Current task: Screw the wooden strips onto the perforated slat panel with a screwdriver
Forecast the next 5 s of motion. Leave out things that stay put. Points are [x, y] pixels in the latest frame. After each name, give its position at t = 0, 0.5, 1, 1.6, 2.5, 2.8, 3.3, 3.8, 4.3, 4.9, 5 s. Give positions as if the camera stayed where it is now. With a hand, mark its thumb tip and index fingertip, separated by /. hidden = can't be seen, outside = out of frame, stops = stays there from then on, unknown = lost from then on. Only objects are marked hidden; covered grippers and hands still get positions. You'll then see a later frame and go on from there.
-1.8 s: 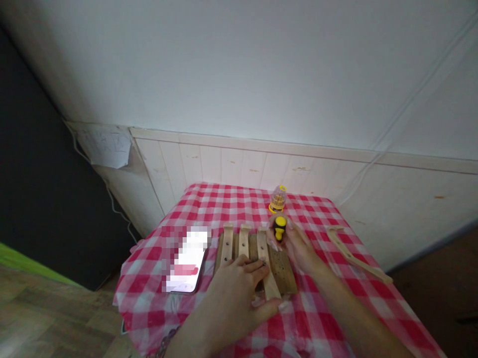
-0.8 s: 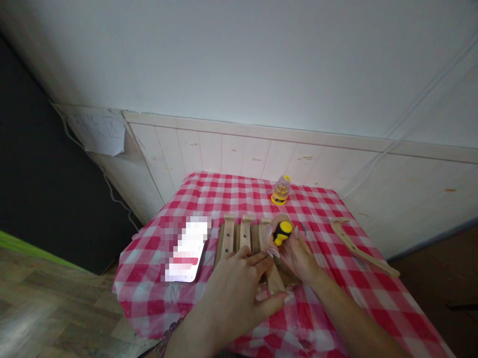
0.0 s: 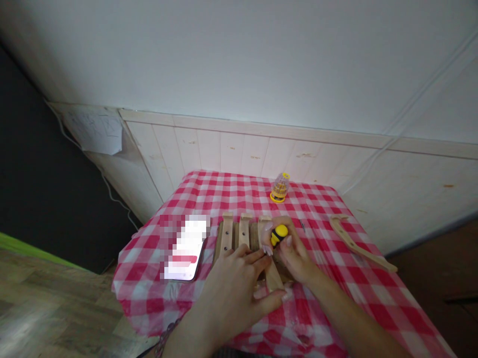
yellow and black screwdriver: [279, 236] [281, 234] [281, 237] [275, 235] [277, 232] [307, 225] [276, 245] stops
right hand: [286, 234]/[266, 233] [283, 238]/[270, 229] [277, 243]/[272, 233] [282, 228]/[262, 234] [283, 228]/[263, 225] [287, 224]/[278, 216] [262, 254]/[256, 250] [261, 252]/[263, 252] [263, 254]/[263, 253] [259, 251]/[264, 252] [261, 251]/[265, 252]

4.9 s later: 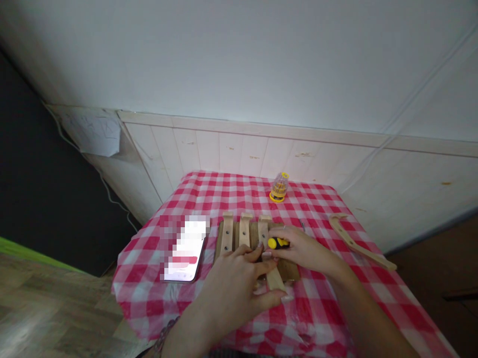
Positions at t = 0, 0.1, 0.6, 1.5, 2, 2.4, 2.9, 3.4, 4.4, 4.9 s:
yellow and black screwdriver: [278, 243] [278, 244] [282, 240] [290, 229] [276, 246] [276, 249] [292, 228] [285, 235] [282, 233] [281, 241]
left hand: [288, 296]/[282, 268] [287, 296]/[281, 268] [289, 299]/[282, 268] [287, 297]/[281, 270] [288, 297]/[283, 269] [288, 297]/[282, 273] [291, 299]/[282, 270] [290, 298]/[281, 270] [289, 296]/[281, 270] [290, 297]/[279, 277]
right hand: [260, 251]/[264, 252] [261, 250]/[265, 251] [263, 245]/[271, 249] [304, 234]/[277, 227] [263, 252]/[263, 249] [266, 252]/[266, 253] [305, 218]/[279, 229] [293, 227]/[274, 237] [296, 226]/[265, 225] [283, 249]/[276, 238]

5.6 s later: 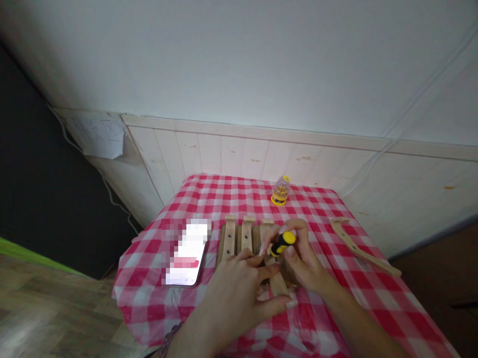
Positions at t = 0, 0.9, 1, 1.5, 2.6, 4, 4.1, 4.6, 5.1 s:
left hand: [292, 302]/[280, 281] [292, 303]/[280, 281] [293, 302]/[282, 278] [290, 301]/[280, 281] [290, 303]/[279, 287] [289, 303]/[282, 280] [287, 303]/[282, 279] [295, 301]/[279, 276] [234, 284]/[232, 271]
right hand: [288, 248]/[280, 236] [284, 244]/[277, 235] [296, 236]/[270, 235] [281, 247]/[280, 236] [283, 248]/[278, 237] [292, 231]/[267, 242] [292, 233]/[268, 242] [293, 235]/[268, 241] [294, 232]/[267, 236]

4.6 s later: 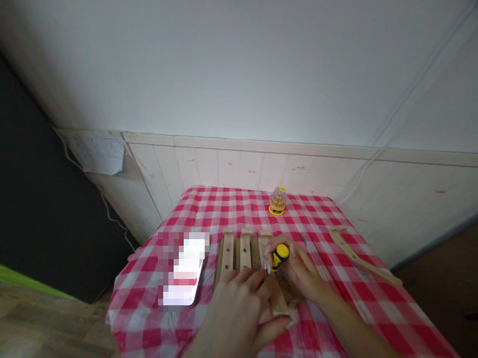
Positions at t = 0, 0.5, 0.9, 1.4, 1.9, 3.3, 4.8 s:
left hand: [296, 318]/[279, 290] [233, 302]/[231, 287] [244, 305]/[245, 298] [243, 301]/[246, 299] [248, 306]/[246, 296] [243, 305]/[243, 301] [226, 310]/[236, 306]
right hand: [289, 247]/[265, 253] [290, 244]/[265, 249] [290, 247]/[264, 248] [288, 251]/[274, 245] [284, 259]/[265, 245] [286, 255]/[270, 251] [284, 257]/[272, 249]

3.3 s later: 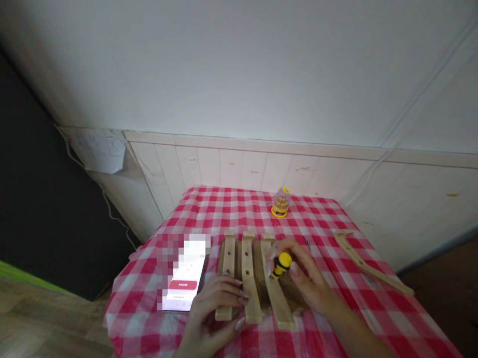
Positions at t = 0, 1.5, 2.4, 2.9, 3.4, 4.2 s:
left hand: [245, 315]/[244, 309] [227, 320]/[237, 315] [229, 320]/[238, 316] stops
right hand: [291, 263]/[273, 257] [289, 265]/[276, 256] [291, 259]/[276, 248] [291, 252]/[270, 258] [288, 266]/[280, 257] [289, 264]/[276, 258]

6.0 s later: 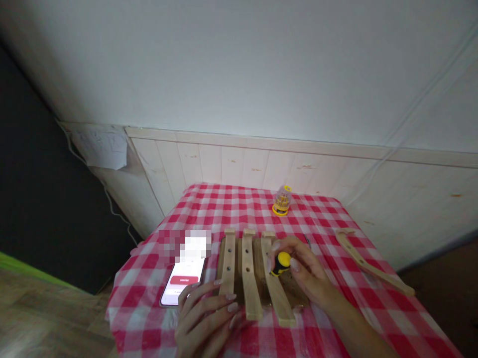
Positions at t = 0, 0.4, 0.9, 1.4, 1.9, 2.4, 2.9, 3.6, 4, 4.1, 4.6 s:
right hand: [291, 259]/[272, 251] [290, 263]/[276, 258] [300, 245]/[266, 255] [291, 259]/[272, 257] [288, 266]/[279, 258] [292, 253]/[276, 250] [289, 257]/[276, 254] [294, 246]/[267, 259] [292, 260]/[273, 257] [291, 260]/[278, 256] [298, 243]/[267, 256]

